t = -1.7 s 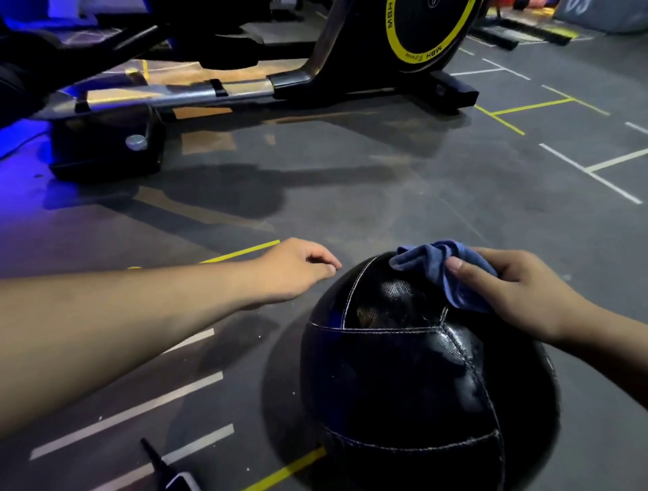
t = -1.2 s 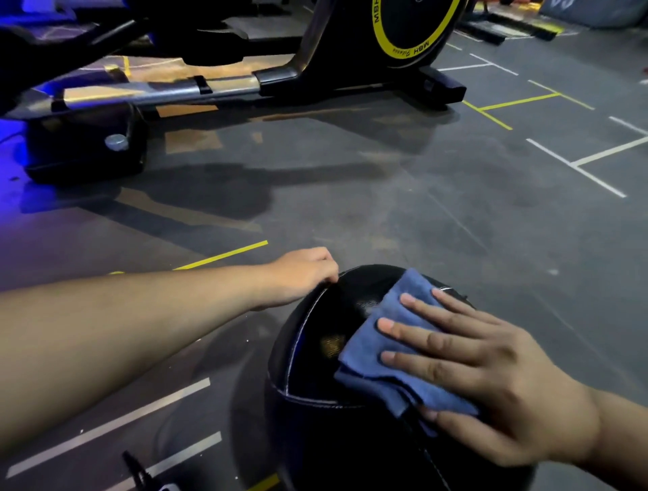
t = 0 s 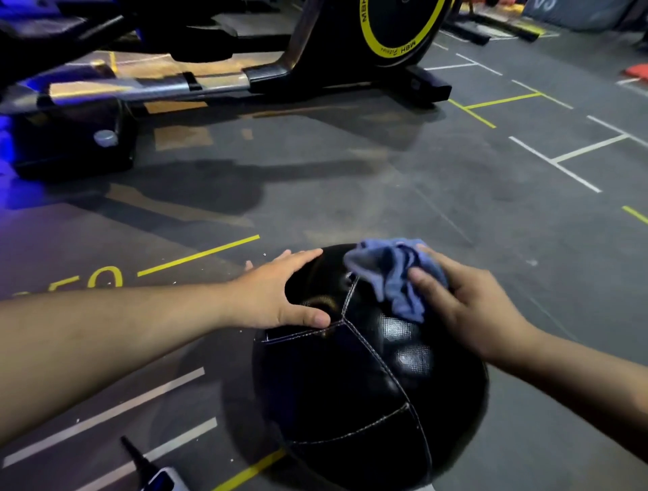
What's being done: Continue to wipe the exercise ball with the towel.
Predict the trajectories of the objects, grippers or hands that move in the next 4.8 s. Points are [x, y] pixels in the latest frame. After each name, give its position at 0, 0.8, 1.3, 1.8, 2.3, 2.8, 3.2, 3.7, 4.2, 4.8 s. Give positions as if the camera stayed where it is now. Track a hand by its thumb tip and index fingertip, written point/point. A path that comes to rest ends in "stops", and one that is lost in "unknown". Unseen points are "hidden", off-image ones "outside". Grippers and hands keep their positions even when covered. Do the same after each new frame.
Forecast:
black medicine ball: [371, 368] [341, 329] [340, 324] [312, 307] [300, 316] [294, 308] [295, 318] [305, 283] [256, 278] [223, 291]
blue towel: [395, 273] [374, 270] [404, 240] [335, 233] [342, 216] [312, 221] [320, 341] [318, 228] [286, 222] [251, 263]
left hand: [331, 322]/[322, 248] [326, 245]/[334, 227] [310, 255]/[314, 215] [305, 263]/[288, 205] [283, 286]/[270, 225] [264, 258]/[265, 212] [251, 248]/[262, 209] [263, 254]/[267, 213] [191, 226]/[200, 193] [191, 253]/[197, 210]
right hand: [412, 266]/[396, 255] [359, 306]/[353, 254] [399, 240]/[389, 230] [335, 239]/[330, 209] [331, 203]/[324, 205] [314, 231]/[301, 211] [297, 425]/[280, 408] [328, 215]/[318, 215] [281, 244]/[272, 207] [267, 281]/[244, 249]

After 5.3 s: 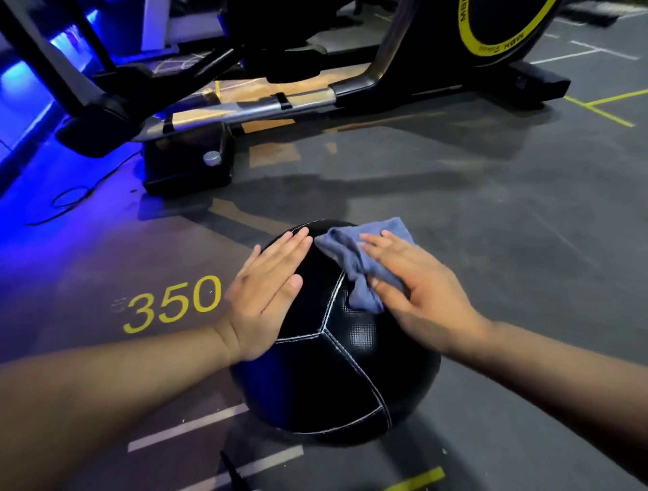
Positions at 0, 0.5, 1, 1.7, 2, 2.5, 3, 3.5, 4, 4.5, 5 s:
black medicine ball: [334, 332] [335, 324] [338, 322] [330, 325] [336, 324] [336, 325] [330, 331] [334, 331] [316, 344] [325, 349] [328, 343]
blue towel: [367, 258] [350, 326] [369, 232] [345, 327] [348, 292] [354, 250] [349, 277] [392, 239] [381, 289] [442, 249] [381, 256]
left hand: [293, 273]/[308, 237] [307, 255]/[321, 223] [307, 253]/[319, 221] [290, 255]/[303, 225] [293, 258]/[305, 225] [295, 256]/[307, 224] [277, 276]/[291, 237] [290, 270]/[305, 233] [243, 273]/[265, 238] [319, 290]/[312, 239] [340, 305]/[332, 239]
right hand: [375, 286]/[357, 252] [377, 341]/[341, 322] [383, 245]/[365, 217] [355, 357]/[344, 319] [347, 280]/[341, 229] [342, 271]/[348, 220] [342, 324]/[330, 268] [376, 226]/[369, 226] [385, 295]/[382, 272] [449, 223]/[439, 238] [377, 257]/[369, 239]

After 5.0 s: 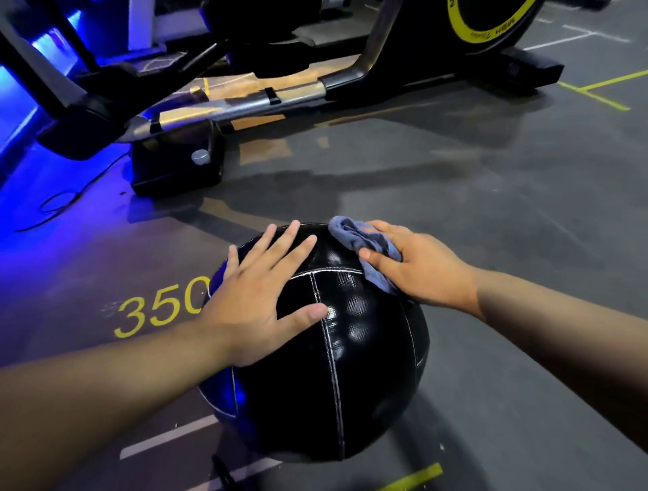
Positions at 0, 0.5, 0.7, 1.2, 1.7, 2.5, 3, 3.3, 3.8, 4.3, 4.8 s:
black medicine ball: [314, 342] [312, 336] [305, 327] [266, 312] [246, 311] [227, 307] [240, 299] [238, 300] [235, 298] [226, 295] [189, 305]
blue towel: [369, 250] [400, 277] [400, 269] [386, 252] [305, 221] [234, 343] [320, 232] [232, 332] [331, 239] [275, 289] [267, 247]
left hand: [323, 303]/[316, 234] [336, 320]/[327, 255] [303, 302]/[305, 241] [256, 255]/[265, 218] [227, 249]/[241, 216] [189, 239]/[208, 214] [203, 228]/[213, 207] [205, 229]/[215, 208] [186, 229]/[199, 209] [165, 228]/[181, 211] [190, 233]/[206, 200]
right hand: [364, 252]/[356, 233] [397, 276]/[389, 260] [400, 251]/[391, 250] [389, 219]/[376, 231] [302, 184]/[295, 185] [232, 361]/[212, 321] [312, 235]/[321, 222] [229, 347]/[209, 306] [320, 242]/[332, 223] [275, 302]/[278, 258] [254, 259]/[268, 226]

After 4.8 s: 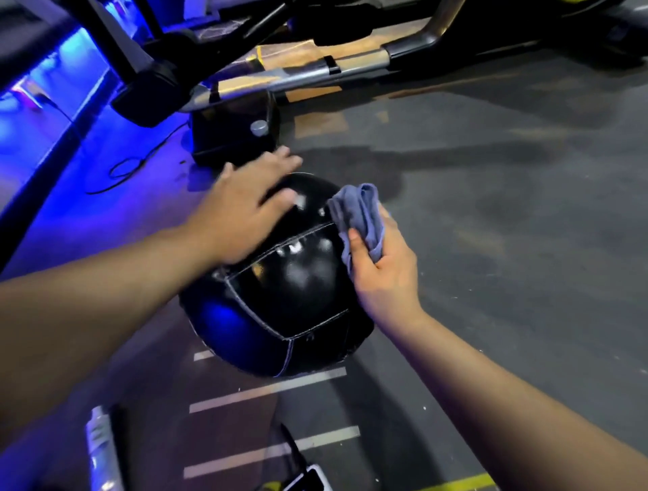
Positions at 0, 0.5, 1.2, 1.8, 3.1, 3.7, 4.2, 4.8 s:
black medicine ball: [277, 275] [249, 265] [251, 259] [245, 279] [257, 313] [269, 313] [277, 336] [269, 313]
blue towel: [358, 221] [272, 247] [300, 208] [280, 287] [298, 223] [297, 267] [346, 226] [308, 223]
left hand: [287, 200]/[297, 167] [232, 178]/[251, 166] [229, 177]/[243, 162] [199, 223]/[216, 193] [211, 239]/[207, 197] [248, 227]/[243, 191] [240, 295]/[234, 231] [241, 227]/[244, 198]
right hand: [345, 232]/[360, 198] [279, 264]/[269, 224] [324, 203]/[316, 188] [272, 295]/[279, 249] [298, 209]/[291, 186] [278, 277]/[288, 233] [328, 220]/[325, 220] [298, 211]/[297, 199]

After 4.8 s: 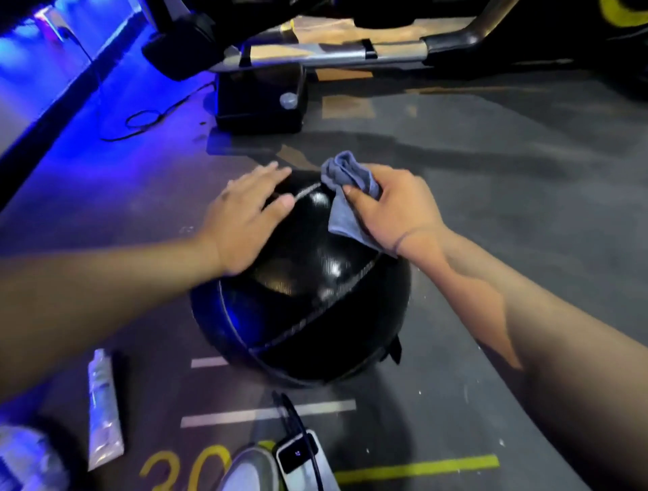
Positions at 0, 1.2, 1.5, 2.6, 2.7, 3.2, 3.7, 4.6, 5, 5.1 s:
black medicine ball: [301, 278] [412, 295] [451, 310] [571, 352] [565, 354] [613, 371] [634, 374] [600, 369] [577, 360] [575, 355]
blue towel: [351, 197] [461, 208] [538, 231] outside outside outside outside outside [579, 291] [524, 285]
left hand: [290, 190]/[290, 163] [414, 196]/[415, 155] [455, 202]/[441, 173] [579, 218]/[555, 204] [561, 219]/[540, 221] [623, 289]/[607, 221] [647, 301]/[615, 205] outside [592, 310]/[609, 270] [535, 292]/[557, 250]
right hand: [345, 183]/[344, 173] [449, 206]/[441, 176] [529, 226]/[519, 194] [621, 329]/[600, 284] [617, 341]/[595, 294] outside outside outside outside/[625, 242] outside/[626, 239]

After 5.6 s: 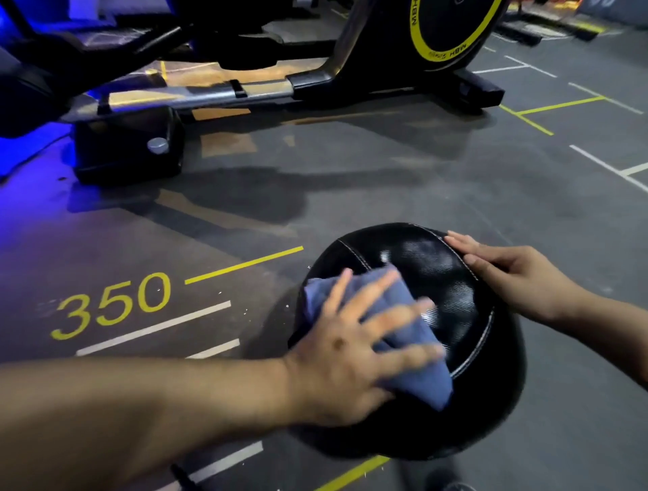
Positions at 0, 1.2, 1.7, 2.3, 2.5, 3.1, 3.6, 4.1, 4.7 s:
black medicine ball: [409, 341] [422, 340] [433, 347] [448, 351] [453, 344] [452, 334] [450, 332] [454, 331] [453, 327]
blue towel: [383, 329] [405, 315] [432, 335] [458, 342] [470, 315] [485, 259] [450, 339] [492, 325] [482, 296]
left hand: [396, 377]/[436, 344] [430, 358]/[449, 303] [434, 337]/[387, 247] [412, 250]/[434, 240] [422, 245]/[439, 232] [430, 245]/[440, 226] [423, 235]/[434, 229] [429, 232]/[418, 234] [416, 238]/[409, 230]
right hand: [462, 260]/[446, 256] [444, 252]/[444, 232] [437, 268]/[422, 233] [473, 296]/[462, 277] [499, 274]/[492, 253] [484, 251]/[478, 231] [451, 366]/[432, 334] [492, 340]/[481, 301] [496, 301]/[485, 268]

